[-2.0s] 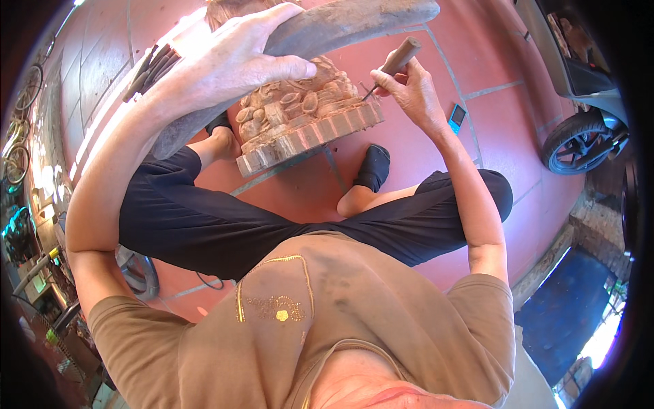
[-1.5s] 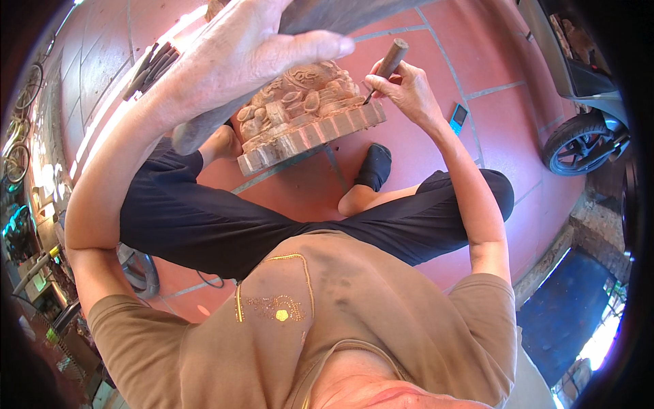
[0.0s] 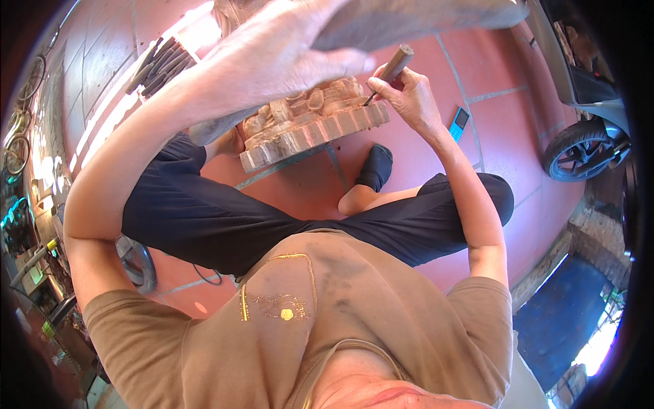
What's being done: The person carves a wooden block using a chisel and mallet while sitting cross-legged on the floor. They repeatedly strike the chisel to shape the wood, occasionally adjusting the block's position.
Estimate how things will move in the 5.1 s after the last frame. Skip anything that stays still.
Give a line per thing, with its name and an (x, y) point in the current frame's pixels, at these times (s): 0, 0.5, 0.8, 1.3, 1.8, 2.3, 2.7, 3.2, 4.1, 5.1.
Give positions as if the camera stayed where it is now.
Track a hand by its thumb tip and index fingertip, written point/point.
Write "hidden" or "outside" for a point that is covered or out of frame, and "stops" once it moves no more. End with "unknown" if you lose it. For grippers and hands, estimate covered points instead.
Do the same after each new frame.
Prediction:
long wooden mallet stick: (322, 36) (300, 32) (298, 52) (266, 62) (258, 80) (287, 57) (260, 73) (279, 35) (253, 56) (283, 58)
wooden-handled chisel: (389, 73) (385, 74) (394, 72) (381, 74) (380, 74) (394, 71) (382, 75) (376, 75) (378, 75) (370, 75)
left hand: (373, 61)/outside (370, 44)/outside (331, 68)/(322, 30) (348, 34)/outside (379, 47)/outside (315, 71)/(309, 34) (365, 19)/outside (346, 47)/outside (321, 40)/outside (311, 81)/(301, 44)
right hand: (372, 80)/(375, 80) (368, 80)/(372, 78) (379, 74)/(381, 74) (365, 83)/(370, 79) (365, 84)/(370, 80) (380, 69)/(382, 72) (362, 83)/(366, 79) (359, 84)/(364, 80) (361, 82)/(364, 78) (354, 87)/(357, 83)

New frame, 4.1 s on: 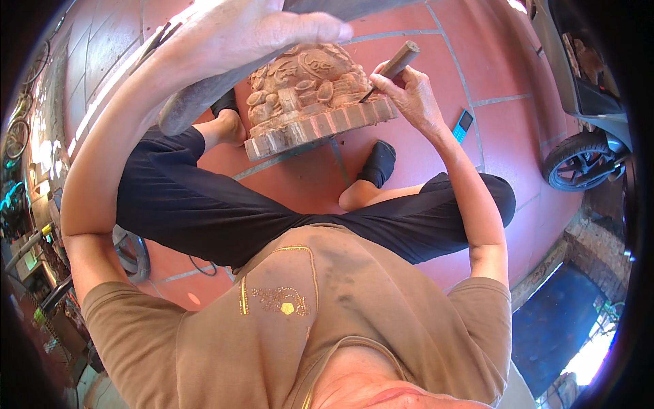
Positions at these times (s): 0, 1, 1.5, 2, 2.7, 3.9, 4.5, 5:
long wooden mallet stick: (271, 39) (299, 45) (291, 29) (320, 61) (296, 42) (318, 56) (281, 31) (331, 51)
wooden-handled chisel: (389, 71) (381, 70) (397, 69) (380, 81) (400, 68) (383, 73) (400, 66) (385, 75)
left hand: (343, 27)/outside (326, 69)/(317, 33) (323, 57)/(317, 6) (332, 83)/(331, 37) (326, 65)/(316, 33) (335, 80)/(321, 39) (336, 42)/(317, 15) (352, 78)/(341, 38)
right hand: (372, 76)/(374, 73) (365, 81)/(367, 77) (380, 73)/(379, 71) (369, 81)/(375, 76) (386, 67)/(385, 70) (373, 75)/(375, 75) (386, 68)/(384, 70) (376, 76)/(376, 75)

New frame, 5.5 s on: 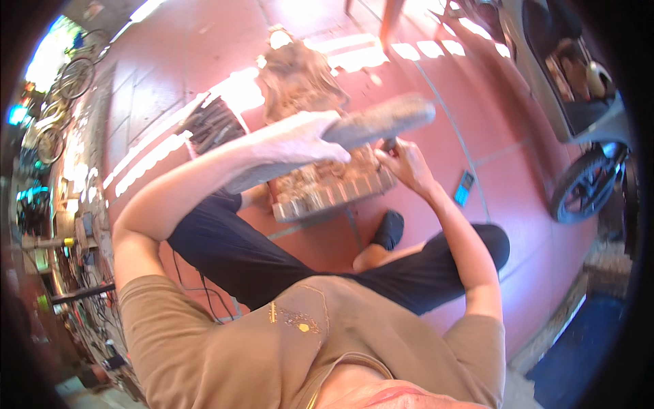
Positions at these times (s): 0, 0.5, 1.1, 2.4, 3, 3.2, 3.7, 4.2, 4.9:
long wooden mallet stick: (329, 137) (310, 178) (315, 176) (337, 165) stops
wooden-handled chisel: (387, 148) (380, 137) (385, 145) (404, 183) (401, 155) (404, 164) (402, 162) (400, 180) (394, 169)
left hand: (345, 154)/(336, 131) (329, 179)/(322, 179) (330, 178)/(319, 175) (348, 165)/(343, 168) stops
right hand: (379, 151)/(382, 150) (373, 150)/(376, 146) (378, 152)/(378, 150) (390, 178)/(387, 175) (385, 161)/(382, 161) (388, 170)/(385, 168) (389, 169)/(383, 168) (382, 179)/(380, 175) (379, 174)/(375, 171)

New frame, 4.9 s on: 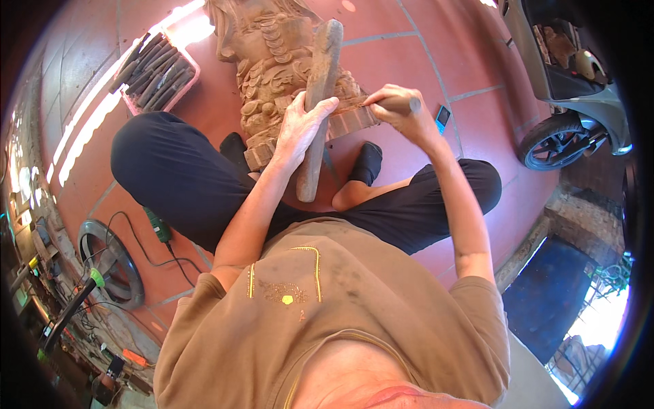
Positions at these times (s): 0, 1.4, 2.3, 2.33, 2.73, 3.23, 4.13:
long wooden mallet stick: (320, 100) (323, 98) (321, 106) (321, 106) (319, 101) (319, 101) (344, 66)
wooden-handled chisel: (390, 104) (379, 85) (408, 85) (412, 84) (417, 92) (404, 83) (374, 76)
left hand: (335, 99)/(326, 103) (338, 97)/(328, 101) (337, 100)/(327, 105) (337, 100)/(327, 105) (335, 96)/(326, 101) (335, 96)/(325, 101) (352, 94)/(332, 58)
right hand: (373, 109)/(368, 105) (367, 101)/(374, 95) (392, 75)/(392, 78) (399, 73)/(396, 75) (429, 83)/(418, 73) (399, 80)/(398, 69) (359, 83)/(366, 75)

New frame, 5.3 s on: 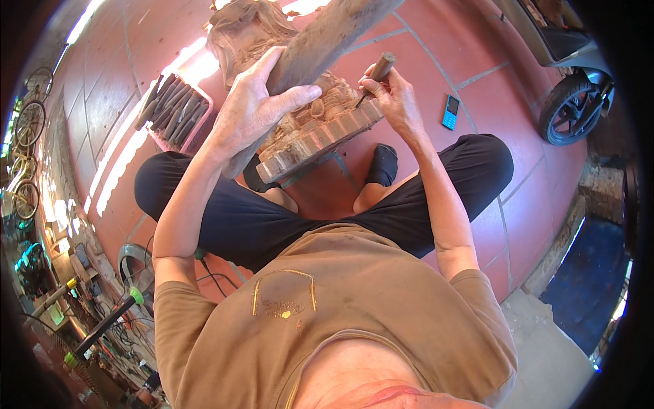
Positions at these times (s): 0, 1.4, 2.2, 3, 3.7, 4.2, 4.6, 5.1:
long wooden mallet stick: (294, 72) (301, 73) (288, 58) (306, 64) (282, 57) (324, 67) (312, 59) (312, 76)
wooden-handled chisel: (375, 79) (387, 73) (365, 77) (380, 74) (387, 72) (374, 76) (379, 74) (393, 72)
left hand: (318, 91)/(297, 60) (323, 88)/(302, 59) (330, 65)/(308, 42) (341, 79)/(313, 48) (324, 57)/(304, 33) (348, 86)/(324, 55) (353, 73)/(323, 45) (334, 88)/(307, 61)
right hand: (363, 81)/(367, 75) (375, 72)/(378, 69) (356, 82)/(361, 74) (371, 77)/(373, 70) (375, 71)/(378, 66) (365, 80)/(368, 73) (367, 80)/(372, 73) (382, 71)/(385, 67)

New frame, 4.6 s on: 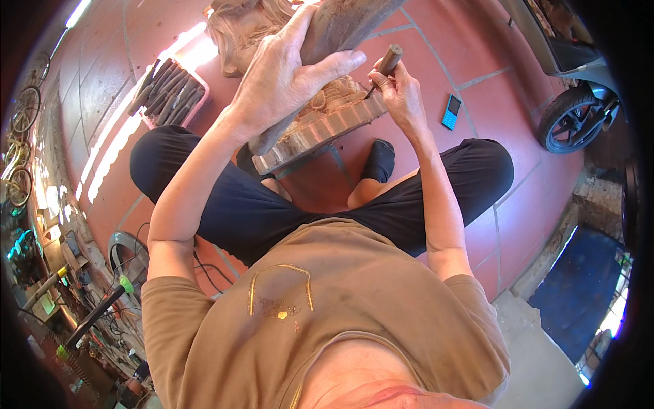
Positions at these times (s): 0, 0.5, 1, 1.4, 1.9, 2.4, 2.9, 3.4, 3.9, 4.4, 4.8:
long wooden mallet stick: (319, 49) (316, 67) (330, 75) (324, 62) (308, 62) (314, 72) (315, 82) (278, 57) (292, 63) (284, 60) (269, 34)
wooden-handled chisel: (384, 70) (399, 69) (377, 75) (378, 67) (377, 69) (370, 72) (398, 66) (369, 70) (341, 68) (344, 60) (345, 61)
left hand: (362, 68)/(331, 35) (339, 81)/(312, 51) (347, 93)/(323, 64) (351, 81)/(322, 52) (341, 75)/(312, 51) (338, 87)/(316, 57) (335, 99)/(314, 72) (320, 61)/(300, 24) (299, 88)/(294, 63) (287, 84)/(283, 63) (284, 68)/(278, 43)
right hand: (371, 75)/(377, 67) (387, 66)/(391, 63) (370, 75)/(372, 68) (370, 73)/(373, 66) (368, 74)/(371, 67) (360, 78)/(366, 69) (387, 64)/(388, 60) (357, 78)/(360, 70) (345, 89)/(347, 75) (340, 80)/(349, 69) (340, 81)/(351, 70)

